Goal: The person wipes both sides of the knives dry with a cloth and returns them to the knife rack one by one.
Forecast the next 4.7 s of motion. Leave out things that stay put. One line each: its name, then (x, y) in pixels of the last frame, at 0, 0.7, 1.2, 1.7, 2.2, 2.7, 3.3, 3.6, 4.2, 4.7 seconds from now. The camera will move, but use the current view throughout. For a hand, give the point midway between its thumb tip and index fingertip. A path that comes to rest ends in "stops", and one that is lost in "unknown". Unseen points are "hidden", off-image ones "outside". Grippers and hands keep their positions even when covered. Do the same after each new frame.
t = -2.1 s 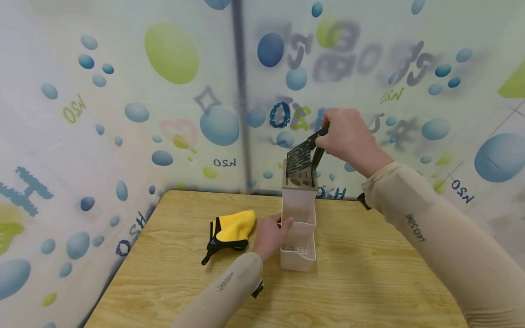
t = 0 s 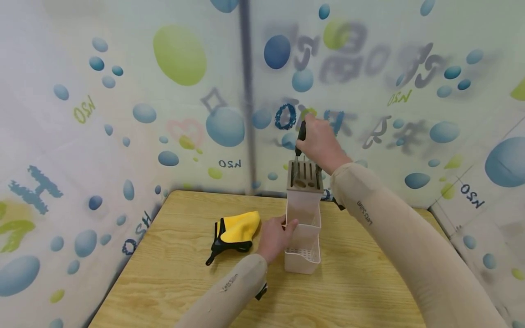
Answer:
black-handled cleaver with patterned blade: (299, 149) (297, 149) (295, 150) (294, 152) (293, 153) (293, 156) (292, 158) (293, 157) (294, 161) (294, 161)
right hand: (297, 134) (293, 135) (291, 138) (289, 141) (289, 146) (289, 151) (288, 153) (288, 153) (294, 160) (310, 173)

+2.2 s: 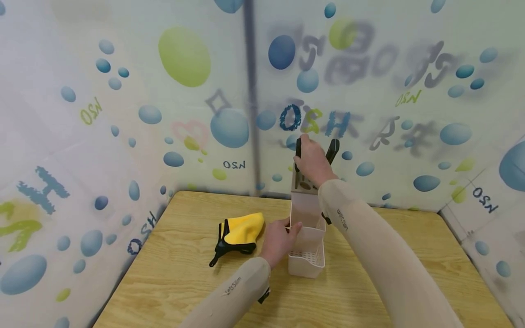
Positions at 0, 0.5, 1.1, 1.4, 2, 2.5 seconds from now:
right hand: (293, 148) (294, 152) (292, 154) (292, 155) (298, 162) (315, 175)

